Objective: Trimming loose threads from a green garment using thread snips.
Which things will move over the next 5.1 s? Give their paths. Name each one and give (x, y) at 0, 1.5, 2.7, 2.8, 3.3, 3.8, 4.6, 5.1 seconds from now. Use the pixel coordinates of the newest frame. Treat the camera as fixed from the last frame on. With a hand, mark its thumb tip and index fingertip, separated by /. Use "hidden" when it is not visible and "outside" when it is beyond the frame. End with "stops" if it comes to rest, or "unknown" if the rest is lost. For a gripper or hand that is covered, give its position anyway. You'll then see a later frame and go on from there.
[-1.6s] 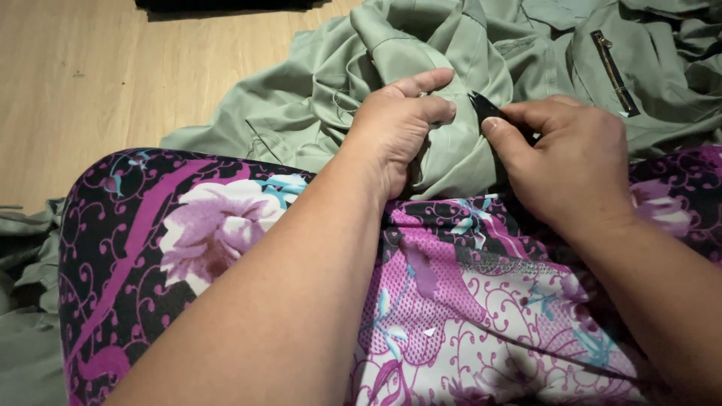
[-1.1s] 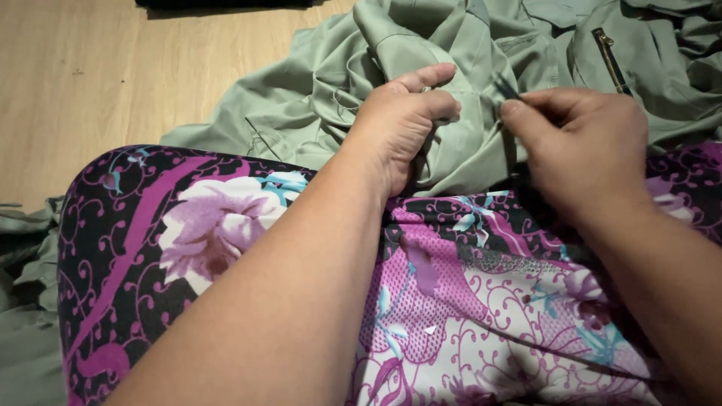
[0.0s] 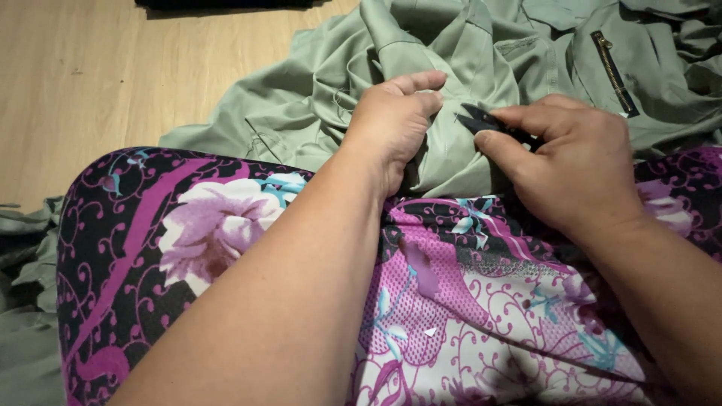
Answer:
sage green garment: (465, 81) (481, 92) (460, 68) (455, 74) (461, 70) (445, 78) (447, 60) (445, 62)
black thread snips: (494, 125) (609, 81) (559, 74) (532, 89) (553, 87) (488, 131) (491, 143) (489, 133)
left hand: (440, 102)/(449, 78) (426, 61)/(425, 71) (395, 71)/(395, 89) (404, 92)/(360, 101) (469, 129)/(460, 144) (401, 100)/(395, 110) (388, 94)/(387, 90) (458, 142)/(450, 154)
right hand: (482, 133)/(492, 109) (544, 93)/(565, 88) (518, 84)/(512, 88) (490, 108)/(508, 86) (507, 99)/(518, 79) (445, 150)/(447, 148) (433, 155)/(454, 148) (455, 134)/(462, 148)

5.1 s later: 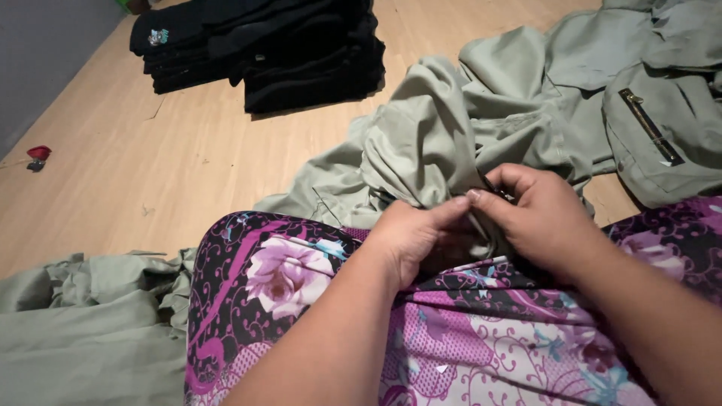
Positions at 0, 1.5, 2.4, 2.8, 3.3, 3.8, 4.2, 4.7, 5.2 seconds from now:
black thread snips: (501, 193) (539, 147) (506, 176) (552, 149) (602, 136) (526, 167) (498, 198) (483, 203) (508, 169)
left hand: (472, 201)/(471, 212) (426, 157)/(427, 186) (436, 212)/(424, 197) (413, 203)/(405, 192) (398, 189)/(390, 183) (452, 196)/(419, 159) (446, 180)/(422, 217) (444, 199)/(430, 204) (458, 180)/(460, 188)
right hand: (471, 195)/(478, 206) (515, 147)/(519, 145) (487, 191)/(489, 183) (500, 170)/(511, 158) (537, 139)/(558, 142) (485, 195)/(492, 172) (488, 237)/(473, 232) (482, 240)/(470, 251) (473, 187)/(475, 186)

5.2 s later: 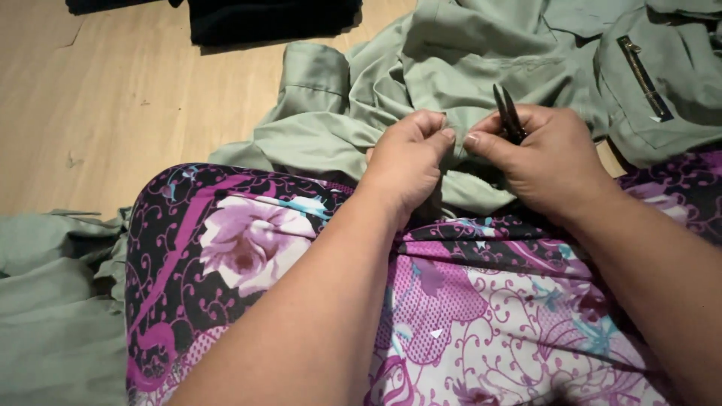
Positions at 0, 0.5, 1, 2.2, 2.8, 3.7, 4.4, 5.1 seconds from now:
sage green garment: (451, 90) (454, 94) (451, 98) (452, 95) (452, 94) (452, 98) (464, 104) (462, 103)
black thread snips: (510, 120) (594, 75) (537, 102) (594, 77) (515, 111) (504, 127) (548, 109) (561, 105)
left hand: (451, 132)/(453, 141) (400, 110)/(412, 114) (401, 102)/(406, 97) (361, 101)/(375, 118) (426, 123)/(421, 104) (476, 205)/(495, 203) (409, 141)/(424, 137) (369, 118)/(357, 116)
right hand: (469, 140)/(471, 139) (546, 81)/(551, 82) (486, 110)/(494, 109) (539, 82)/(553, 83) (469, 131)/(472, 119) (470, 155)/(483, 128) (535, 146)/(523, 134) (544, 138)/(536, 124)

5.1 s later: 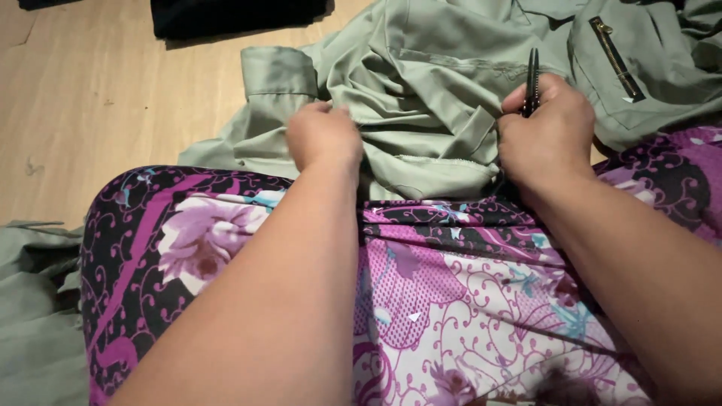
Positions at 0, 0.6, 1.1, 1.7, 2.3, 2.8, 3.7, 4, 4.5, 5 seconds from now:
sage green garment: (434, 90) (435, 93) (430, 82) (431, 86) (443, 67) (430, 83) (437, 74) stops
black thread snips: (531, 90) (560, 66) (501, 91) (505, 91) (496, 92) (530, 72) (499, 119) stops
left hand: (342, 109)/(330, 107) (386, 75)/(385, 77) (458, 103)/(450, 112) (405, 78)/(405, 87) (442, 104)/(450, 86) (437, 107)/(444, 113) (436, 105)/(438, 115) (437, 107)/(438, 119) (441, 113)/(439, 125) (419, 94)/(426, 105)
right hand: (516, 123)/(508, 110) (517, 92)/(537, 71) (471, 96)/(471, 103) (462, 107)/(462, 102) (462, 103)/(457, 107) (483, 90)/(484, 82) (490, 149)/(496, 99) (486, 150)/(500, 106) (496, 141)/(508, 111) (487, 142)/(502, 109)

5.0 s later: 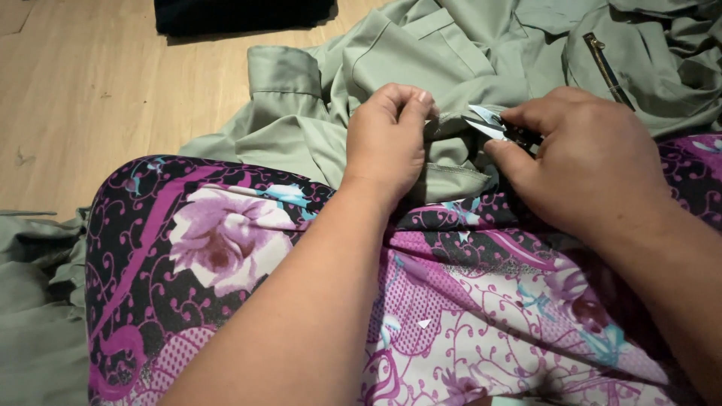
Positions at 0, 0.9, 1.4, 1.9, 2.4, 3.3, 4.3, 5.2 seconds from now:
sage green garment: (446, 79) (441, 81) (437, 78) (442, 77) (438, 82) (431, 79) (430, 79) (434, 84)
black thread snips: (502, 129) (535, 95) (518, 104) (503, 110) (510, 106) (492, 119) (504, 102) (519, 100)
left hand: (425, 97)/(432, 108) (456, 138)/(442, 124) (470, 111)/(460, 111) (445, 124)/(449, 136) (434, 142)/(448, 148) (477, 127)/(464, 136) (457, 110)/(453, 129) (458, 144)/(451, 134)
right hand: (490, 145)/(505, 114) (502, 103)/(510, 104) (503, 126)/(497, 117) (494, 122)/(496, 95) (496, 121)/(496, 100) (485, 138)/(486, 120) (477, 124)/(476, 120) (494, 116)/(490, 113)

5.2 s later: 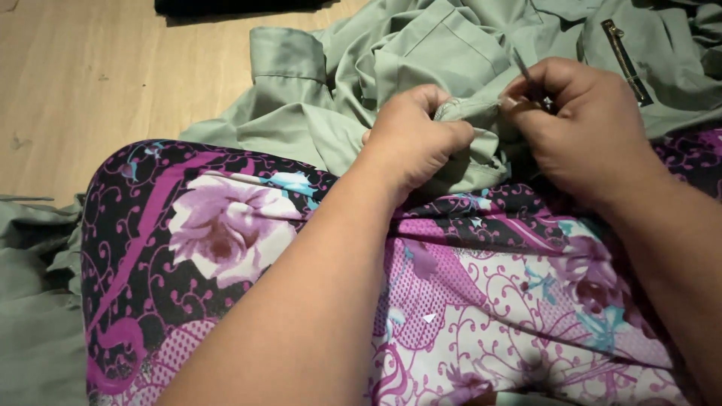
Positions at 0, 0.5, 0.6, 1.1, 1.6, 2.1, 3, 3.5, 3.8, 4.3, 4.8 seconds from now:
black thread snips: (535, 88) (589, 58) (560, 91) (584, 67) (538, 104) (597, 63) (533, 87) (510, 113) (542, 87) (515, 102) (489, 110)
left hand: (470, 134)/(462, 123) (464, 131)/(467, 114) (466, 130)/(467, 114) (479, 137)/(473, 121) (479, 131)/(472, 102) (445, 99)/(456, 101) (450, 87)/(455, 103) (468, 145)/(456, 138) (471, 148)/(440, 117) (461, 118)/(459, 126) (427, 87)/(434, 103)
right hand: (508, 105)/(504, 101) (541, 65)/(536, 64) (507, 90)/(516, 64) (540, 70)/(537, 77) (483, 99)/(490, 83) (551, 53)/(558, 62) (494, 107)/(490, 104) (470, 127)/(473, 107) (503, 94)/(503, 101) (481, 117)/(478, 117) (480, 132)/(481, 103)

